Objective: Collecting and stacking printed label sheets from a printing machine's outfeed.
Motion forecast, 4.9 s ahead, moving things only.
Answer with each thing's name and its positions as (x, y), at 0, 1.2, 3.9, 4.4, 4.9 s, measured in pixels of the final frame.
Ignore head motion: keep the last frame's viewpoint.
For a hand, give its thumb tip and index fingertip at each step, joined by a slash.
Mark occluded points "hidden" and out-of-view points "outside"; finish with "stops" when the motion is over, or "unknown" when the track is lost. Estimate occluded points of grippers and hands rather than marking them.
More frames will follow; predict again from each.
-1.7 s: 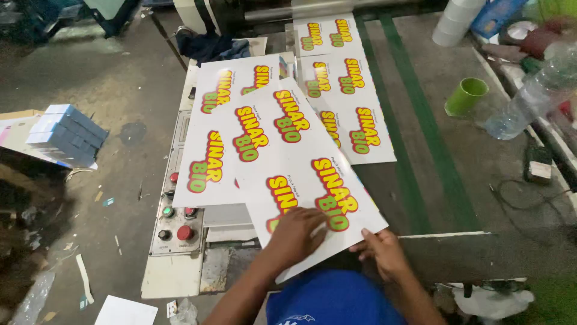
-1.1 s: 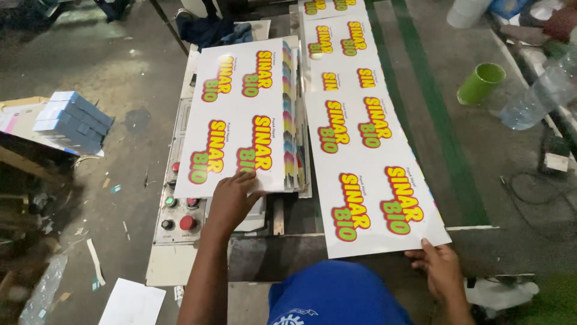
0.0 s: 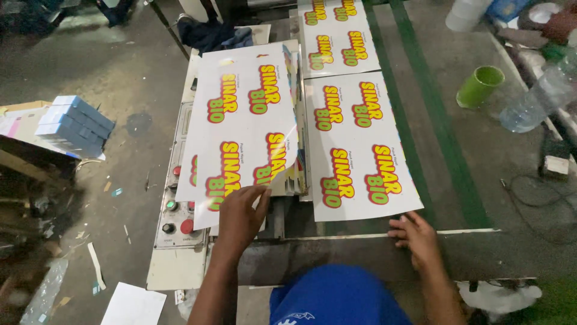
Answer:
white SINAR BIO label sheet: (359, 143) (343, 68) hidden hidden hidden
white SINAR BIO label sheet: (247, 128) (355, 163) hidden hidden (256, 51)
white SINAR BIO label sheet: (188, 167) (188, 167) hidden hidden (337, 147)
white SINAR BIO label sheet: hidden hidden outside outside (3, 227)
left hand: (268, 192)/(265, 191) (271, 205)/(259, 181) unknown
right hand: (404, 218)/(405, 211) (414, 239)/(407, 241) unknown

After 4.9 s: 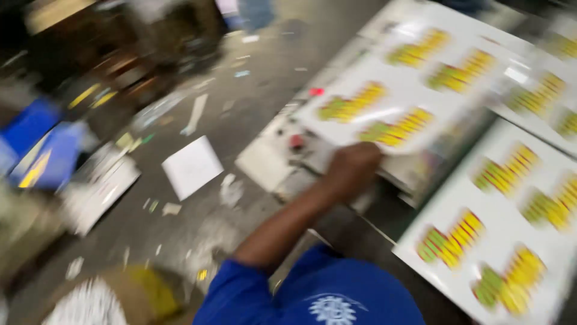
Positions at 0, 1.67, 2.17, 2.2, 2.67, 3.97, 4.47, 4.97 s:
white SINAR BIO label sheet: hidden (331, 122) (331, 122) (331, 122) (418, 115) (431, 137) (491, 156) (549, 175)

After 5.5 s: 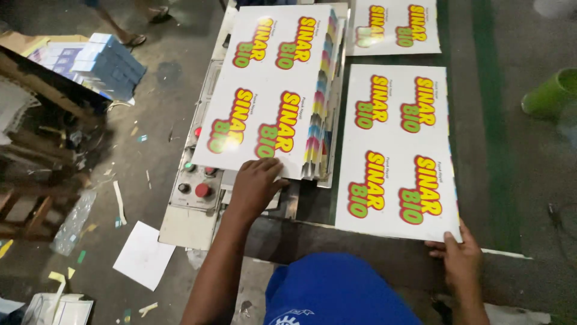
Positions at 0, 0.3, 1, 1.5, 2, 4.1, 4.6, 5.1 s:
white SINAR BIO label sheet: (397, 147) (389, 138) (408, 82) (408, 82) (408, 82) hidden hidden hidden
white SINAR BIO label sheet: (268, 86) (262, 96) (254, 95) (301, 134) (360, 163) hidden (374, 38) (374, 38)
white SINAR BIO label sheet: hidden hidden hidden (272, 106) (272, 106) (262, 202) (387, 169) (377, 156)
white SINAR BIO label sheet: hidden hidden hidden hidden hidden (268, 98) (268, 98) (255, 93)
left hand: (285, 179)/(281, 168) (275, 184)/(274, 184) (278, 162)/(275, 160) (351, 227)/(353, 211) (283, 191)/(274, 167) (324, 203)/(321, 195) (279, 185)/(278, 174) (269, 178)/(266, 179)
right hand: (447, 232)/(454, 216) (423, 211)/(428, 197) (395, 206)/(401, 193) (363, 209)/(356, 199) (418, 232)/(416, 221) unknown

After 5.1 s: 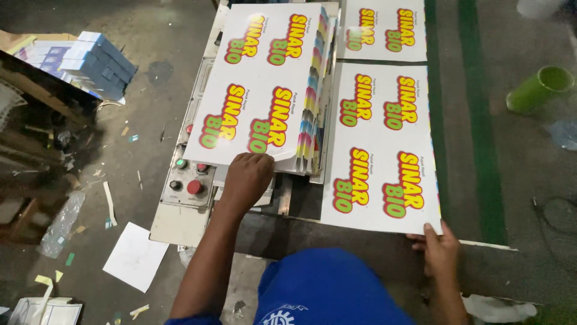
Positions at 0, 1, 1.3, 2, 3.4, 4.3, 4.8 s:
white SINAR BIO label sheet: (382, 142) (386, 74) (386, 74) (386, 74) (386, 74) hidden hidden
white SINAR BIO label sheet: (257, 81) (249, 83) (291, 109) (374, 137) (391, 12) stops
white SINAR BIO label sheet: hidden hidden (222, 87) (222, 87) (292, 114) (382, 142) (397, 156)
white SINAR BIO label sheet: hidden hidden hidden hidden (221, 88) (221, 88) (256, 77)
left hand: (272, 167)/(269, 168) (267, 142)/(266, 135) (338, 207)/(340, 194) (273, 175)/(267, 154) (335, 197)/(332, 193) (277, 171)/(266, 149) (265, 155)/(261, 156)
right hand: (428, 225)/(428, 217) (391, 200)/(392, 188) (355, 201)/(343, 195) (432, 224)/(429, 217) (371, 212)/(367, 200) (432, 230)/(426, 225) (436, 242)/(431, 239)

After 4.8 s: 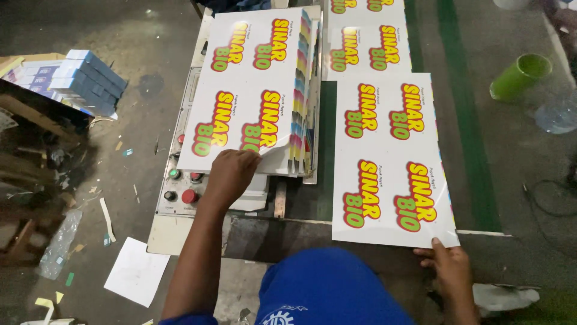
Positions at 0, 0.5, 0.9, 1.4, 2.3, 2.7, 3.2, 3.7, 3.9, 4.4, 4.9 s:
white SINAR BIO label sheet: (389, 156) (374, 145) (370, 113) (382, 12) (382, 12) (382, 12) (382, 12) (382, 12) (382, 12) (382, 12) hidden
white SINAR BIO label sheet: (245, 86) (243, 86) (243, 90) (278, 120) (376, 153) (398, 156) (377, 131) (380, 11) stops
white SINAR BIO label sheet: hidden hidden (277, 145) (277, 145) (277, 145) (247, 86) (242, 86) (235, 76) (258, 91) (297, 147) (372, 149)
left hand: (259, 162)/(256, 162) (246, 152)/(242, 148) (243, 150)/(240, 144) (328, 199)/(322, 197) (264, 178)/(259, 164) (250, 159)/(247, 157) (241, 158)/(239, 155) (220, 138)/(216, 136) (284, 174)/(280, 170) (340, 222)/(336, 206) (264, 179)/(254, 162)
right hand: (435, 239)/(430, 236) (416, 225)/(410, 223) (410, 181)/(408, 177) (363, 208)/(358, 197) (428, 224)/(421, 221) (430, 241)/(425, 236) (404, 204)/(401, 204) (403, 210)/(406, 199) (383, 209)/(381, 197) (363, 210)/(355, 212) (423, 225)/(418, 220)

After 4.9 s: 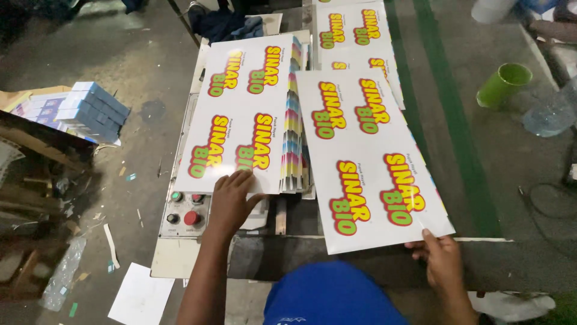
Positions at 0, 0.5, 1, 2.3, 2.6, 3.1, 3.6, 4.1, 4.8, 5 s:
white SINAR BIO label sheet: (365, 158) (378, 163) (363, 136) (351, 46) (351, 46) (351, 46) (351, 46) (351, 46) hidden hidden
white SINAR BIO label sheet: (240, 110) (240, 104) (230, 116) (361, 155) (378, 170) (378, 169) (368, 135) (349, 57) stops
white SINAR BIO label sheet: hidden hidden (239, 114) (239, 114) (239, 114) (241, 113) (244, 114) (277, 138) (362, 153) (378, 159)
white SINAR BIO label sheet: hidden hidden hidden hidden hidden hidden (269, 171) (269, 171) (238, 122) (237, 116)
left hand: (263, 194)/(253, 178) (245, 172)/(239, 174) (240, 173)/(236, 169) (264, 193)/(253, 173) (256, 196)/(251, 189) (244, 182)/(239, 180) (241, 176)/(237, 172) (325, 209)/(321, 204) (268, 207)/(259, 183) (256, 198)/(252, 193)
right hand: (425, 231)/(420, 226) (430, 244)/(425, 240) (405, 203)/(404, 196) (422, 226)/(417, 218) (439, 239)/(432, 225) (432, 250)/(427, 245) (415, 204)/(413, 200) (359, 216)/(351, 207) (419, 217)/(416, 210) (436, 228)/(434, 221)

